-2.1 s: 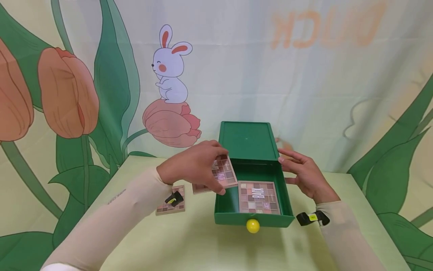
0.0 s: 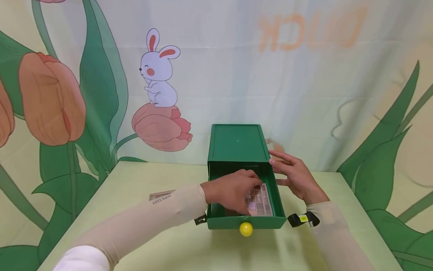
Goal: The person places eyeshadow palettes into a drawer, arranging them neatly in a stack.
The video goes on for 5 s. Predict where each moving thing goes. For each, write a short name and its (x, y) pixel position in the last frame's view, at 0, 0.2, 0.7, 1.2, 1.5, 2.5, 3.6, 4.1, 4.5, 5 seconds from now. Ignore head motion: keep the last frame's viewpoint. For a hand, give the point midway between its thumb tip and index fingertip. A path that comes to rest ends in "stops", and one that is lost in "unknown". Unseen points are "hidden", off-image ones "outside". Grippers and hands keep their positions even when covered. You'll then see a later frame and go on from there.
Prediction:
eyeshadow palette with large BACK lettering: (162, 197) (162, 197) (162, 197) (162, 197) (162, 197) (162, 197) (162, 197) (162, 197) (162, 197) (155, 203)
left hand: (255, 195) (257, 197) (258, 196) (257, 195) (253, 186) (196, 164) (169, 172) (169, 183) (170, 189) (170, 195)

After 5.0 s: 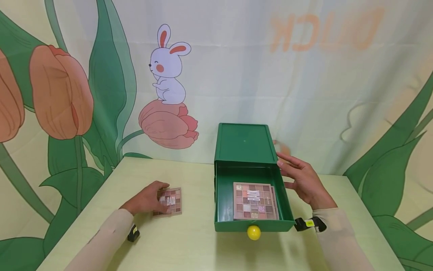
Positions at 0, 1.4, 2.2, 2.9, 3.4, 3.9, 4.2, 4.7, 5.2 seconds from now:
eyeshadow palette with large BACK lettering: (168, 202) (168, 199) (164, 184) (171, 174) (181, 168) (193, 164) (200, 165) (217, 170) (234, 179)
left hand: (174, 193) (173, 193) (170, 179) (176, 168) (185, 163) (197, 160) (202, 161) (219, 165) (235, 174)

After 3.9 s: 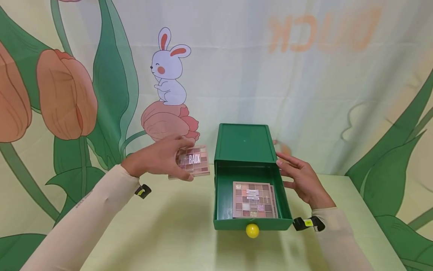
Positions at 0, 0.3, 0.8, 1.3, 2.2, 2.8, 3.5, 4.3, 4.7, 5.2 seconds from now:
eyeshadow palette with large BACK lettering: (190, 163) (197, 163) (214, 167) (231, 177) (249, 192) (254, 196) stops
left hand: (197, 160) (202, 161) (218, 164) (234, 173) (249, 186) (253, 191) (254, 194) (254, 193) (254, 186) (249, 182)

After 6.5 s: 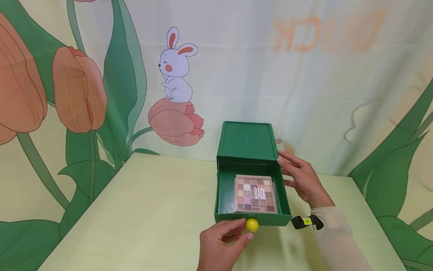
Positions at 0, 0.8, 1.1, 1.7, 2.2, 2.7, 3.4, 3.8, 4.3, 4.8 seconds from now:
eyeshadow palette with large BACK lettering: (256, 194) (256, 194) (256, 193) (255, 186) (254, 179) (252, 171) (252, 163) (252, 161) hidden hidden
green drawer with yellow knob: (252, 197) (253, 197) (252, 196) (251, 190) (250, 184) (249, 176) (250, 170) (249, 167) stops
left hand: (248, 219) (250, 215) (250, 212) (249, 204) (247, 195) (247, 187) (247, 177) (247, 172) (247, 169) (247, 166)

